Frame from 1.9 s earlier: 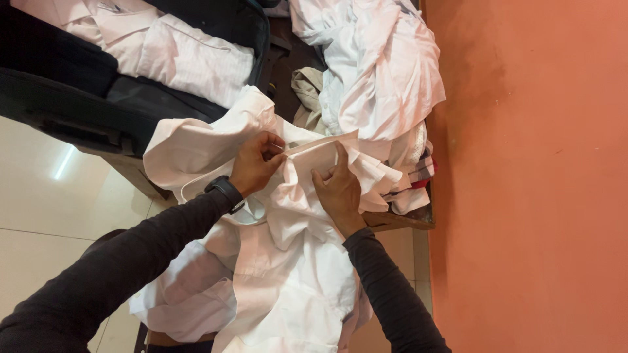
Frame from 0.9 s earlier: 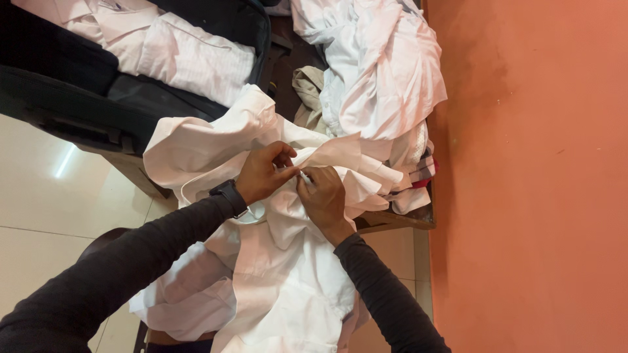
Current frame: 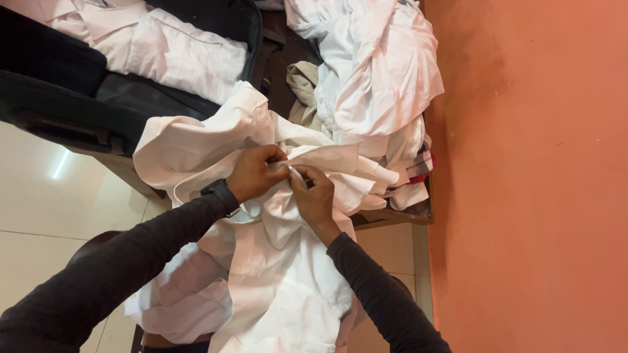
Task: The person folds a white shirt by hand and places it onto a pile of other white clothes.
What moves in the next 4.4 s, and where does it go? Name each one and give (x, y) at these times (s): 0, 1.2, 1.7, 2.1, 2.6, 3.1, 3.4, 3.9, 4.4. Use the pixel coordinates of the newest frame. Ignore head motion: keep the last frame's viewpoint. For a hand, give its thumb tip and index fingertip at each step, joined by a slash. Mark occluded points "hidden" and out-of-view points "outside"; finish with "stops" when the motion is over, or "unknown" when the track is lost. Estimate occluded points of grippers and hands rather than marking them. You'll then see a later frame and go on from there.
left hand: (286, 168)/(282, 161) (289, 165)/(286, 166) (293, 164)/(291, 168) stops

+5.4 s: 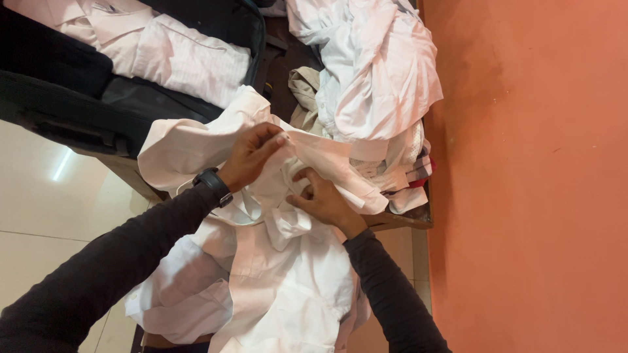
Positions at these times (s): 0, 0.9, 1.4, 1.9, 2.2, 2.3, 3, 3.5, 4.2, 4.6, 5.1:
cream-white collared shirt: (277, 214) (281, 217) (281, 217) (276, 216) (279, 215) (277, 216) (288, 210) (291, 209) stops
left hand: (281, 139)/(284, 140) (261, 200)/(260, 177) (262, 177)/(259, 161) (244, 150)/(255, 144) (260, 186)/(265, 178) (262, 194)/(266, 183) (263, 167)/(267, 165) (257, 157)/(261, 152) (248, 160)/(258, 156) (255, 151)/(268, 143) (219, 163)/(231, 162)
right hand: (291, 206)/(296, 188) (313, 191)/(308, 186) (303, 183)/(298, 187) (300, 210)/(297, 192) (287, 191)/(304, 160) (288, 190)/(300, 163) (359, 149)/(350, 150) (378, 144)/(364, 145) (400, 146)/(377, 142) stops

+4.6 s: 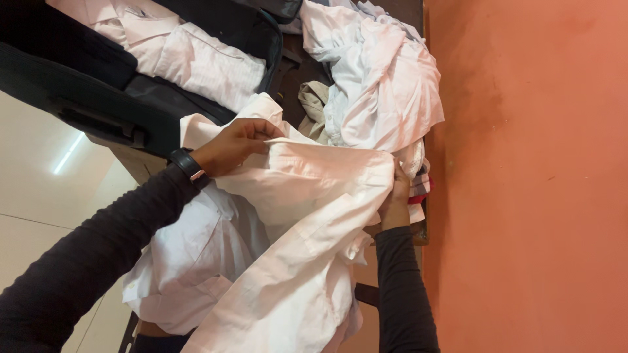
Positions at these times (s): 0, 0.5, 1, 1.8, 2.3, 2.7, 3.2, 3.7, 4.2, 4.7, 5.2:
cream-white collared shirt: (299, 211) (297, 212) (299, 211) (293, 211) (291, 211) (291, 211) (289, 212) stops
left hand: (264, 151)/(277, 144) (228, 161)/(239, 160) (277, 169)/(277, 149) (283, 172)/(281, 153) (268, 159)/(266, 159) (275, 161)/(276, 155) (293, 185)/(274, 178) (277, 174)/(273, 177) (283, 189)/(288, 179) (285, 191)/(294, 177) (281, 189)/(286, 180)
right hand: (401, 160)/(380, 156) (402, 158)/(383, 155) (397, 163)/(400, 162) (336, 165)/(337, 175) (326, 176)/(331, 178) (324, 171)/(322, 179) (311, 169)/(314, 184) (350, 203)/(346, 194) (326, 160)/(330, 158) (309, 172)/(310, 174) (309, 192)/(311, 174)

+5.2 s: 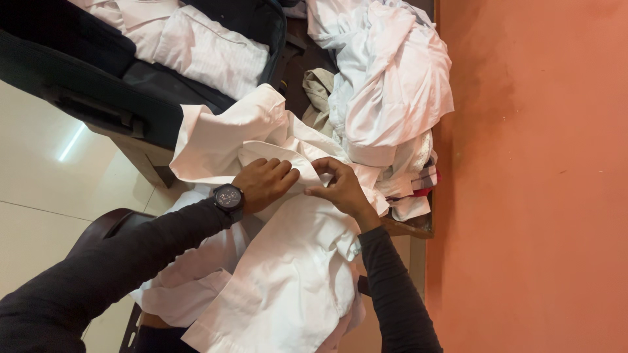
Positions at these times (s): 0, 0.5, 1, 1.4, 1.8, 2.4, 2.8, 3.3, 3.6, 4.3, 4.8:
cream-white collared shirt: (286, 211) (286, 210) (289, 219) (290, 214) (288, 217) (289, 221) (287, 211) (289, 211) (293, 211) (300, 215) (349, 218)
left hand: (282, 185)/(288, 176) (284, 187)/(296, 171) (302, 201)/(292, 184) (291, 188)/(310, 171) (305, 222)/(323, 208) (302, 208)/(319, 158) (286, 162)/(293, 157) (310, 168)/(320, 165) (311, 198)/(314, 135) (323, 231)/(326, 147) (339, 193)/(338, 149)
right hand: (311, 188)/(314, 170) (326, 181)/(319, 176) (314, 179)/(308, 176) (330, 159)/(333, 159) (310, 185)/(308, 165) (316, 189)/(302, 184) (316, 178)/(308, 167) (297, 186)/(301, 161) (330, 166)/(324, 156) (310, 186)/(311, 167) (412, 189)/(408, 176)

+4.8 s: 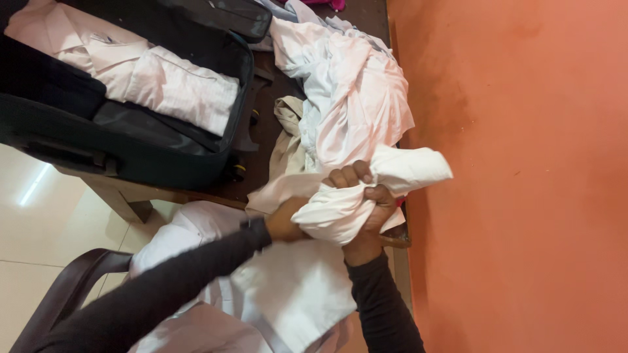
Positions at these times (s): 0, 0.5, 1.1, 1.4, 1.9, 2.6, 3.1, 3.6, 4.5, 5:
cream-white collared shirt: (324, 226) (325, 150) (316, 187) (310, 237) (389, 67) (351, 94) stops
left hand: (312, 202)/(306, 161) (300, 158)/(308, 122) (308, 225)/(311, 193) (291, 291)/(282, 278) (348, 67)/(347, 21) (249, 237)/(245, 224) (248, 216)/(243, 205) (244, 203)/(244, 196) (245, 198)/(245, 188) (235, 173)/(246, 146)
right hand: (373, 191)/(370, 179) (381, 155)/(382, 142) (370, 165)/(358, 160) (378, 165)/(369, 159) (471, 92)/(462, 83) (370, 161)/(344, 175) (316, 185)/(321, 181) (283, 177)/(279, 144) (268, 159)/(275, 140) (279, 210)/(287, 180)

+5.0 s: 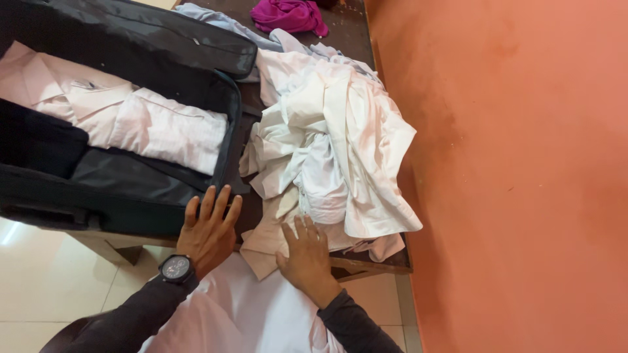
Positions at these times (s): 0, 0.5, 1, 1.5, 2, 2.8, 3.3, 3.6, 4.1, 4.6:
folded white ribbed garment: (169, 128) (169, 128) (169, 128) (182, 129) (184, 131) (286, 209) (285, 227) (293, 246) (296, 252) (287, 257)
left hand: (229, 223)/(239, 195) (227, 179)/(222, 174) (179, 149)/(181, 138) (190, 157)/(194, 136) (206, 140)/(194, 139) (299, 235)/(299, 228) (286, 263)/(287, 257) (276, 271)/(283, 265) (267, 265)/(271, 234) (290, 265)/(268, 234)
right hand: (278, 255)/(284, 222) (274, 270)/(275, 236) (276, 267)/(278, 234) (275, 268)/(276, 235) (276, 268)/(277, 235) (313, 225)/(302, 219) (354, 202)/(318, 205) (326, 257)/(336, 252) (320, 250)/(320, 241) (288, 255)/(292, 231)

